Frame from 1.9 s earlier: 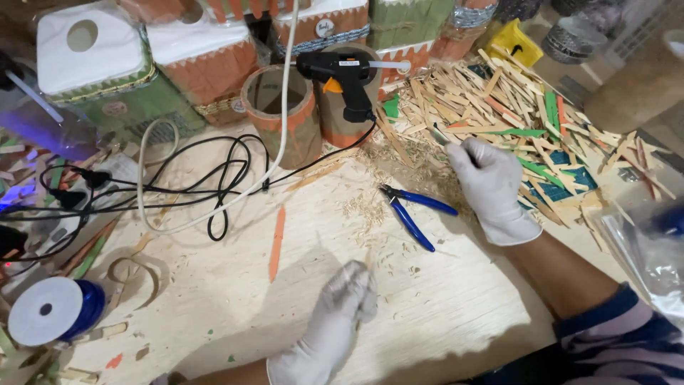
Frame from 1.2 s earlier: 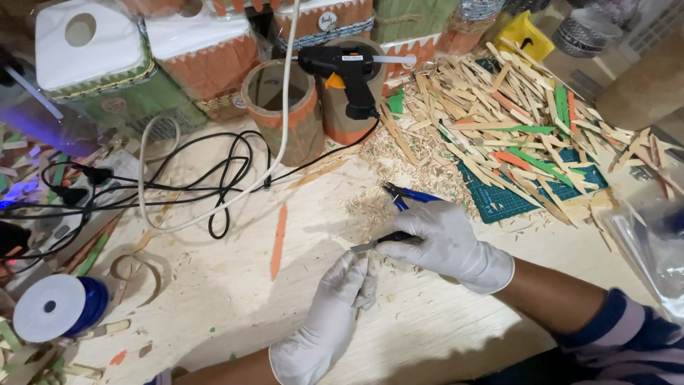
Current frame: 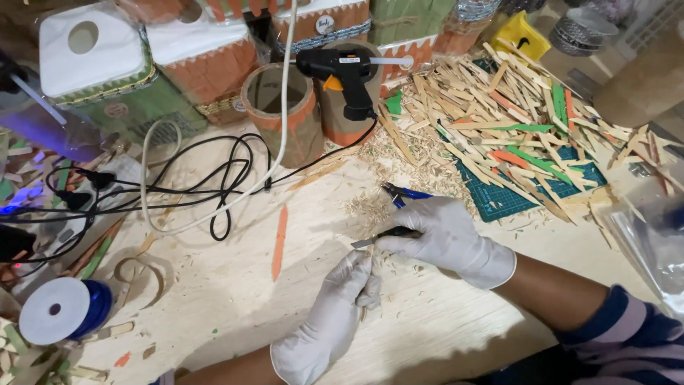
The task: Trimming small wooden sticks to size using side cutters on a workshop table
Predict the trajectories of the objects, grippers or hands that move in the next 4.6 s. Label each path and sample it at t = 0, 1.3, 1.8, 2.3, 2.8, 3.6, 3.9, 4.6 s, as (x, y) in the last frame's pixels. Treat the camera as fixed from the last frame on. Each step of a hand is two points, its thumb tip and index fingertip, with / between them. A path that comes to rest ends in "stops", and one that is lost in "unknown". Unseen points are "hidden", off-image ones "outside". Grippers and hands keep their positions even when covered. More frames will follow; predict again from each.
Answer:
black-handled craft knife: (395, 232) (415, 203) (392, 240) (400, 224) (395, 236) (392, 244) (403, 218) (395, 242)
right hand: (377, 244)/(381, 228) (399, 208)/(411, 202) (376, 252)/(386, 234) (383, 233)/(391, 219) (379, 247)/(382, 231) (377, 255)/(379, 232) (380, 234)/(383, 211) (379, 255)/(380, 239)

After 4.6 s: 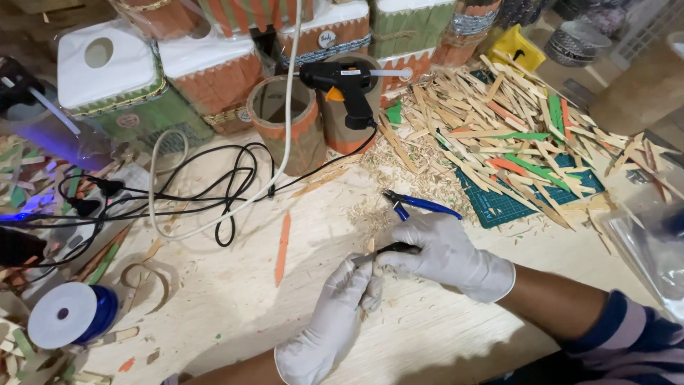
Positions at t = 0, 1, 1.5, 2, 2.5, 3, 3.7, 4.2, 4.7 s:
black-handled craft knife: (394, 247) (436, 186) (400, 242) (394, 249) (438, 170) (406, 222) (396, 247) (397, 247) (408, 226)
pointed wooden stick, green on one side: (368, 277) (388, 320) (366, 283) (370, 285) (371, 284) (360, 274) (365, 279) (372, 291) (365, 282)
left hand: (369, 264)/(374, 269) (392, 309)/(389, 331) (369, 267)/(372, 273) (367, 267)/(372, 285) (374, 266)/(373, 288) (358, 252)/(373, 261) (370, 263)/(375, 259) (375, 273)/(382, 261) (373, 266)/(365, 280)
right hand: (379, 260)/(380, 244) (413, 189)/(425, 204) (382, 254)/(383, 243) (378, 261)/(389, 255) (414, 163)/(437, 194) (389, 229)/(395, 217) (381, 259)/(383, 241) (377, 262)/(384, 245) (394, 237)/(390, 215)

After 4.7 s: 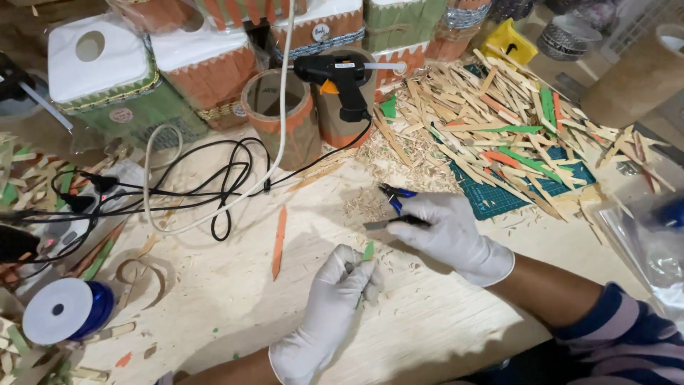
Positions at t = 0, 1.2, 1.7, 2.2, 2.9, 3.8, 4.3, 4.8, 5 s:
black-handled craft knife: (406, 219) (404, 219) (389, 240) (434, 163) (413, 183) (412, 185) (416, 180) (415, 207) (408, 222)
pointed wooden stick, green on one side: (363, 275) (363, 278) (364, 276) (388, 303) (356, 249) (357, 246) (355, 247) (361, 250) (364, 244)
left hand: (371, 259)/(364, 273) (368, 262)/(373, 265) (364, 259)/(368, 270) (389, 290)/(388, 307) (359, 241)/(361, 229) (361, 245)/(364, 224) (359, 245)/(362, 225) (365, 242)/(371, 227) (367, 244)/(371, 240)
right hand: (392, 230)/(388, 209) (387, 226)/(391, 215) (375, 251)/(402, 247) (414, 157)/(449, 184) (395, 184)/(418, 188) (394, 189)/(415, 188) (397, 183)/(418, 183) (395, 215)/(415, 202) (390, 236)/(410, 209)

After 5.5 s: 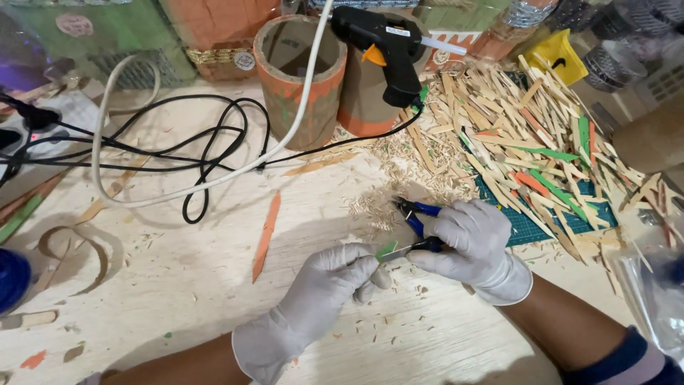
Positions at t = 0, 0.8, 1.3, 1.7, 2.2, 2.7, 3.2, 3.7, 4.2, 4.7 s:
black-handled craft knife: (427, 244) (417, 262) (416, 262) (419, 260) (417, 262) (418, 262) (426, 253) (410, 266) (420, 249) (411, 265)
pointed wooden stick, green on one side: (371, 266) (378, 284) (377, 289) (379, 291) (378, 292) (378, 293) (378, 295) (378, 295) (371, 299) (372, 300)
left hand: (373, 261)/(383, 263) (385, 273)/(390, 280) (386, 276)/(384, 300) (385, 280)/(381, 304) (384, 278)/(378, 305) (382, 281)/(377, 306) (381, 278)/(379, 303) (386, 282)/(377, 307) (372, 277)/(386, 278) (380, 277)/(379, 301)
right hand: (402, 259)/(432, 232) (398, 281)/(425, 256) (396, 281)/(417, 257) (395, 275)/(434, 260) (394, 274)/(432, 265) (395, 275)/(431, 261) (406, 265)/(432, 257) (391, 278)/(416, 265) (395, 259)/(392, 240) (393, 280)/(392, 248)

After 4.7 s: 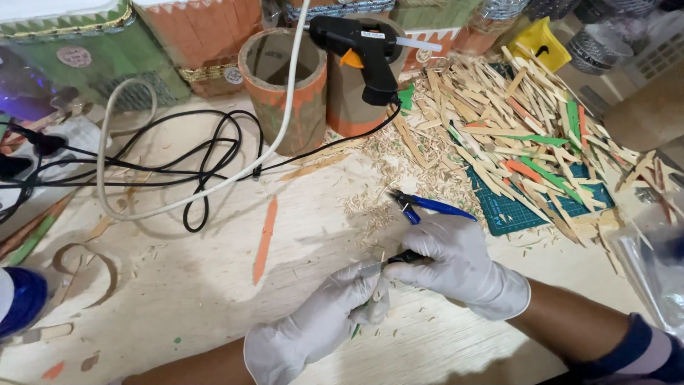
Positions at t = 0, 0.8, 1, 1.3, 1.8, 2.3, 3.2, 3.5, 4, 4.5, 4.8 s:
black-handled craft knife: (404, 257) (422, 230) (409, 241) (407, 242) (414, 230) (424, 203) (421, 207) (414, 223) (406, 241) (409, 257) (438, 198)
pointed wooden stick, green on one side: (370, 294) (361, 266) (361, 264) (364, 269) (362, 270) (359, 264) (358, 260) (359, 263) (363, 270) (371, 282) (378, 298)
left hand: (377, 271)/(378, 294) (370, 257)/(378, 261) (368, 255)/(383, 251) (370, 262)/(386, 258) (371, 258)/(378, 272) (340, 236)/(379, 246) (361, 241)/(379, 231) (366, 246)/(372, 243) (372, 257)/(380, 248) (379, 271)/(384, 274) (386, 290)/(387, 297)
right hand: (387, 272)/(385, 242) (404, 242)/(423, 228) (392, 252)/(407, 237) (388, 254)/(408, 238) (387, 239)/(417, 234) (408, 206)/(423, 206) (402, 209)/(425, 210) (395, 233)/(398, 212) (386, 251)/(388, 237) (387, 272)/(422, 252) (414, 192)/(429, 213)

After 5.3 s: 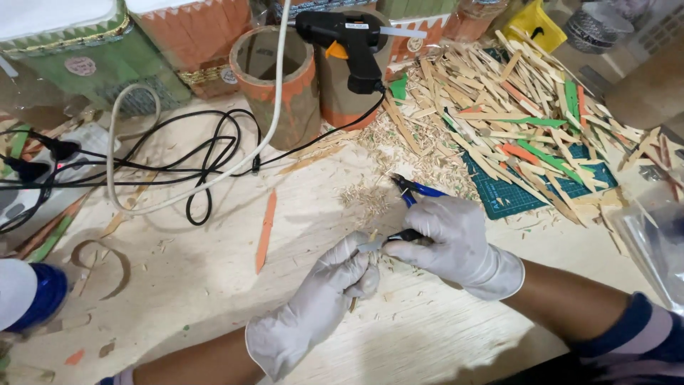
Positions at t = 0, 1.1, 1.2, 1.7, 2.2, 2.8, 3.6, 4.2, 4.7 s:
black-handled craft knife: (403, 235) (412, 211) (414, 209) (406, 223) (404, 230) (434, 176) (404, 178) stops
pointed wooden stick, green on one side: (362, 269) (361, 263) (361, 261) (364, 265) (365, 265) (380, 291) (370, 274) (370, 277) (350, 250)
left hand: (367, 254)/(385, 246) (358, 232)/(369, 245) (361, 238)/(371, 240) (368, 246)/(384, 240) (369, 249)/(386, 248) (389, 280)/(399, 284) (367, 243)/(386, 253) (376, 259)/(386, 264) (347, 237)/(347, 238)
right hand: (383, 250)/(418, 234) (394, 218)/(412, 206) (396, 215)/(405, 198) (385, 235)/(385, 222) (387, 244)/(388, 223) (414, 176)/(430, 196) (402, 176)/(401, 168) (400, 177)/(400, 170) (392, 184)/(405, 171)

